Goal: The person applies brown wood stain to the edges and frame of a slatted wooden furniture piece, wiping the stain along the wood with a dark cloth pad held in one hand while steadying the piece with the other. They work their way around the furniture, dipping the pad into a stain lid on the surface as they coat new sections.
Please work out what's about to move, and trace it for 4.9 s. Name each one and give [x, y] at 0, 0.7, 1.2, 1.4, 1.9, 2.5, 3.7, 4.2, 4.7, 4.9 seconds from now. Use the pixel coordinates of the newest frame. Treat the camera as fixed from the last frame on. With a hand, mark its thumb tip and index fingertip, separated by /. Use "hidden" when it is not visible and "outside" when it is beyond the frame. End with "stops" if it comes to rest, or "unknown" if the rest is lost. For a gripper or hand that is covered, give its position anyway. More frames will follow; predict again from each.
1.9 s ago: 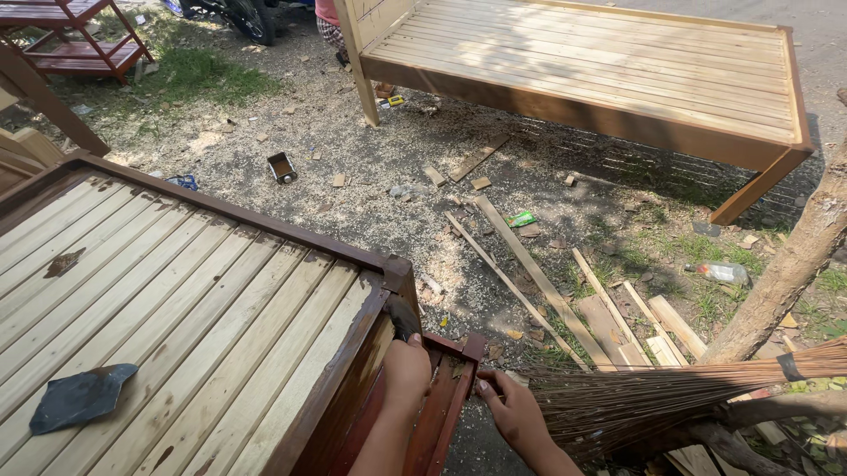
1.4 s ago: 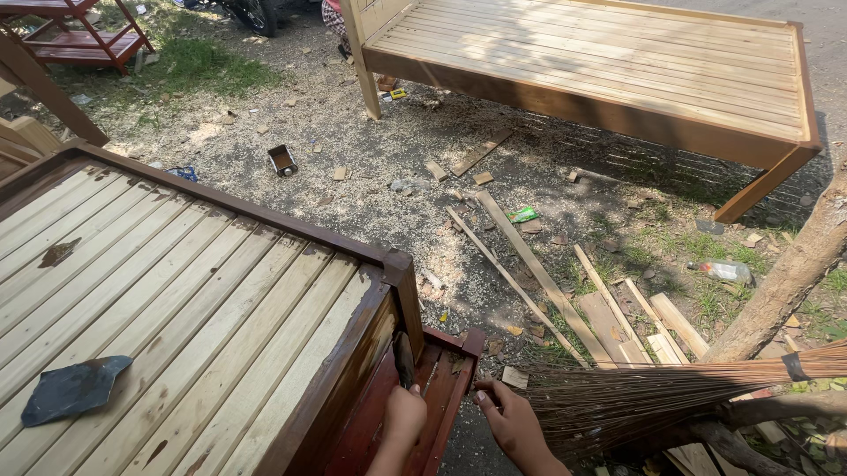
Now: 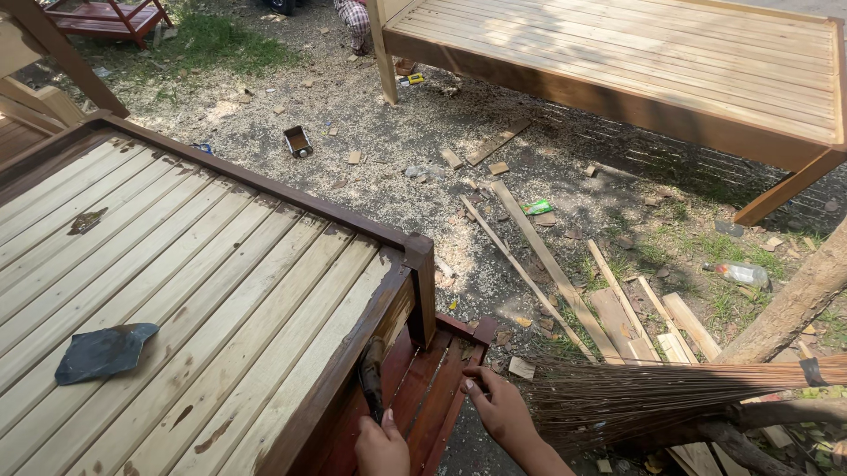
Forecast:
dark cloth-wrapped stain brush: [372, 377] [348, 405] [388, 342] [365, 383] [386, 351] [366, 400] [405, 344] [403, 403] [381, 375] [409, 329]
left hand: [385, 410]/[381, 430] [356, 446]/[350, 471] [402, 370]/[394, 384] [373, 423]/[366, 441] [399, 373]/[390, 389] [379, 429]/[376, 454] [419, 356]/[419, 378] [406, 439]/[385, 439] [392, 409]/[383, 419] [419, 356]/[406, 361]
right hand: [468, 381]/[466, 371] [441, 391]/[440, 380] [446, 389]/[443, 377] [429, 398]/[427, 386] [442, 389]/[438, 378] [458, 397]/[455, 383] [474, 376]/[473, 363] [444, 383]/[443, 374] [469, 385]/[466, 377] [490, 382]/[484, 374]

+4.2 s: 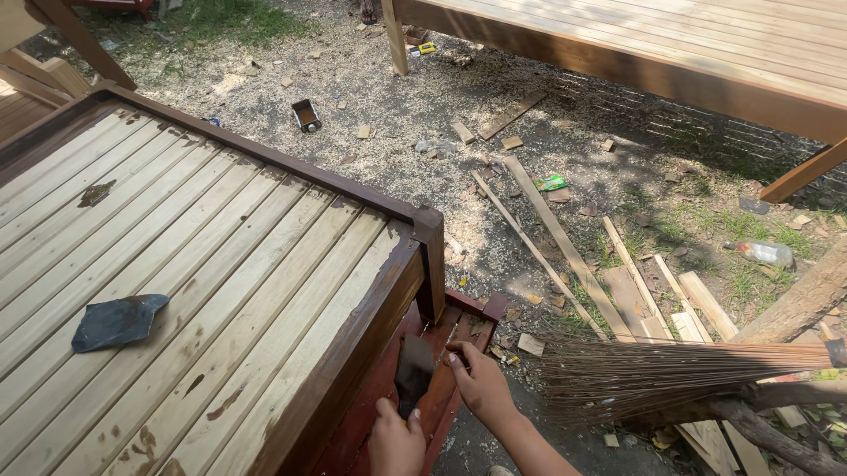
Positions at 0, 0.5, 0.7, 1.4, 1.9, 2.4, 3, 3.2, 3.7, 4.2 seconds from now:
dark cloth-wrapped stain brush: [412, 376] [390, 348] [418, 304] [419, 294] [414, 307] [390, 362] [390, 362] [415, 318] [389, 355] [412, 314]
left hand: [414, 411]/[393, 410] [400, 381]/[391, 391] [428, 330]/[414, 335] [429, 336]/[414, 330] [419, 347]/[407, 343] [396, 398]/[383, 408] [393, 393]/[373, 388] [419, 344]/[406, 351] [394, 390]/[371, 383] [415, 346]/[395, 338]
right hand: [452, 357]/[452, 348] [477, 359]/[474, 352] [498, 357]/[493, 349] [495, 352]/[489, 345] [484, 352]/[479, 344] [458, 362]/[454, 355] [458, 355]/[453, 349] [474, 349]/[468, 342] [482, 347]/[475, 341] [490, 341]/[484, 333]

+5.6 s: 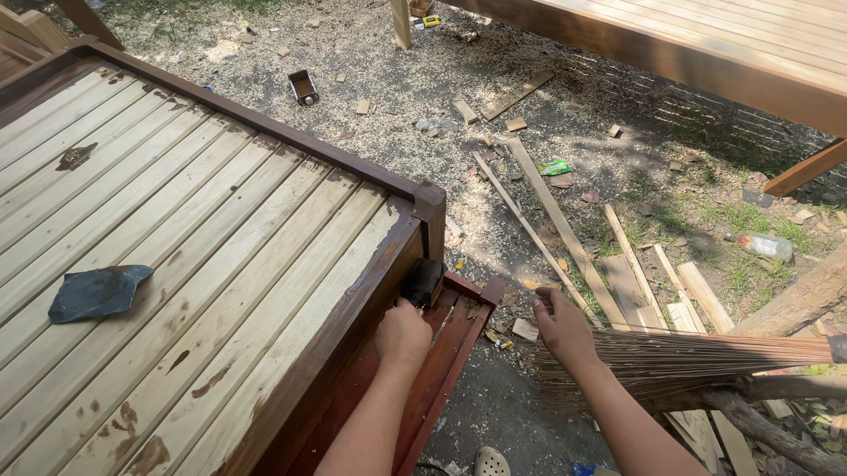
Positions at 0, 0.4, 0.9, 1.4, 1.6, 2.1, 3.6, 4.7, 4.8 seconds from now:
dark cloth-wrapped stain brush: [421, 284] [388, 301] [423, 278] [408, 275] [420, 272] [417, 258] [354, 366] [296, 454] outside
left hand: [419, 308]/[407, 311] [378, 326]/[371, 336] [422, 298]/[420, 309] [406, 306]/[405, 318] [422, 295]/[416, 303] [424, 284]/[423, 295] [356, 401]/[356, 424] outside outside
right hand: [535, 300]/[539, 291] [480, 312]/[478, 295] [511, 308]/[515, 296] [503, 307]/[504, 294] [500, 314]/[500, 301] [508, 310]/[508, 297] [436, 341]/[436, 321] [375, 443]/[381, 414] [367, 474]/[373, 442]

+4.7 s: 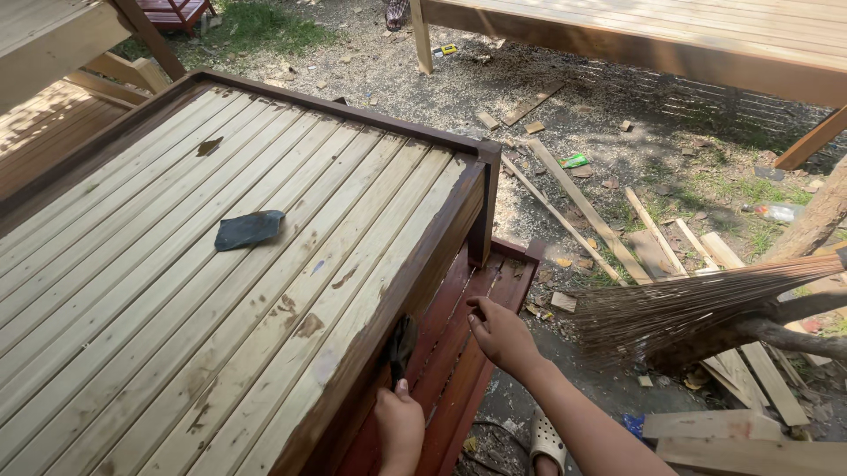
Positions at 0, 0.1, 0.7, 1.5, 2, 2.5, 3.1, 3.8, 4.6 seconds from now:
dark cloth-wrapped stain brush: [400, 350] [381, 387] [379, 404] [467, 243] [435, 301] outside outside [423, 320] outside
left hand: [402, 379]/[402, 398] [385, 419]/[385, 440] [398, 446]/[375, 448] [478, 263]/[466, 269] [445, 327]/[435, 339] outside outside [440, 356]/[424, 347] outside
right hand: [472, 316]/[471, 301] [467, 339]/[467, 323] [484, 348]/[484, 334] [540, 298]/[539, 291] [498, 319]/[496, 309] [407, 378]/[406, 362] outside/[417, 462] [498, 444]/[496, 423] outside

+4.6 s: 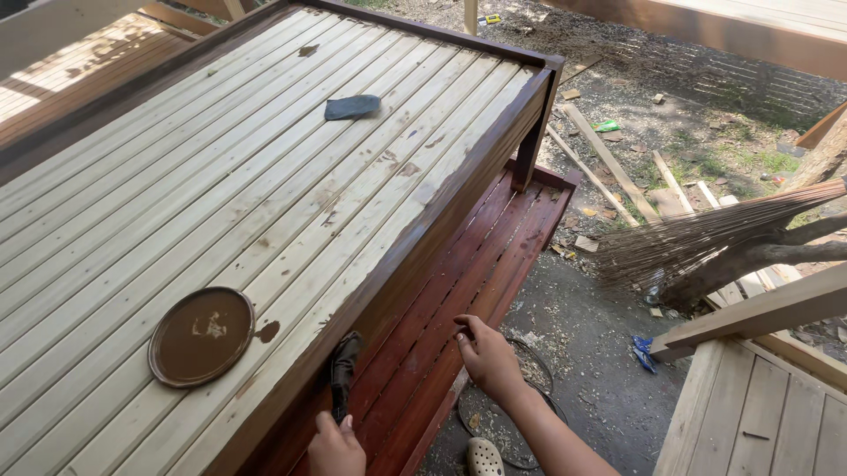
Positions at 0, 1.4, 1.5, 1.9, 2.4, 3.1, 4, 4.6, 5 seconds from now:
dark cloth-wrapped stain brush: [343, 372] [395, 317] [398, 313] [490, 176] [443, 238] [260, 469] [390, 329] [421, 285] [317, 428]
right hand: [461, 335]/[459, 319] [511, 242]/[509, 233] [517, 242]/[514, 234] [554, 250]/[550, 241] [518, 259]/[515, 248] [396, 435]/[396, 411] [489, 383]/[489, 367] [492, 358]/[488, 341] [416, 433]/[411, 407]

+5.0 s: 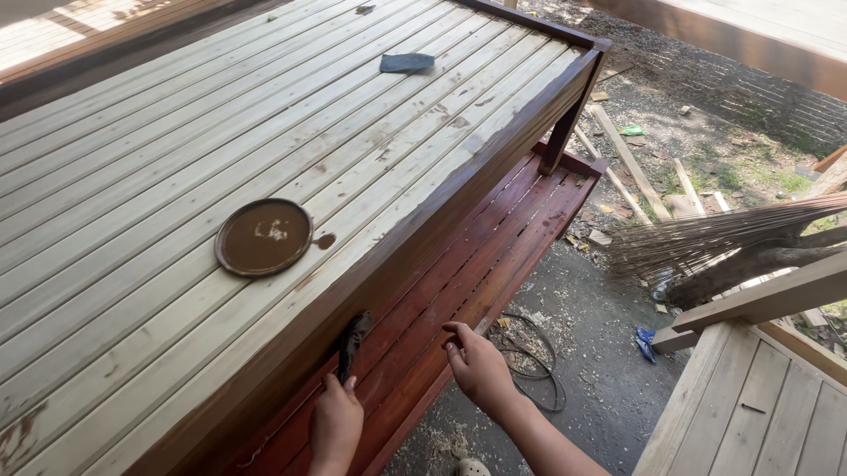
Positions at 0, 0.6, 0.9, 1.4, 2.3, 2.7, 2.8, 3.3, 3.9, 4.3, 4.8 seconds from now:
dark cloth-wrapped stain brush: [352, 344] outside outside [321, 345] [269, 231] [271, 236] [252, 219] [221, 327] outside outside [242, 425]
left hand: [351, 378]/[339, 389] outside outside [326, 379]/[317, 392] [261, 248]/[258, 229] [261, 248]/[258, 250] [250, 247]/[257, 246] [203, 360]/[243, 363] outside outside [239, 458]/[221, 473]
right hand: [451, 346]/[447, 327] outside/[341, 466] outside [408, 401]/[405, 378] [399, 307]/[396, 288] [433, 297]/[430, 279] [433, 298]/[429, 280] [389, 348]/[386, 325] outside outside [383, 429]/[380, 405]

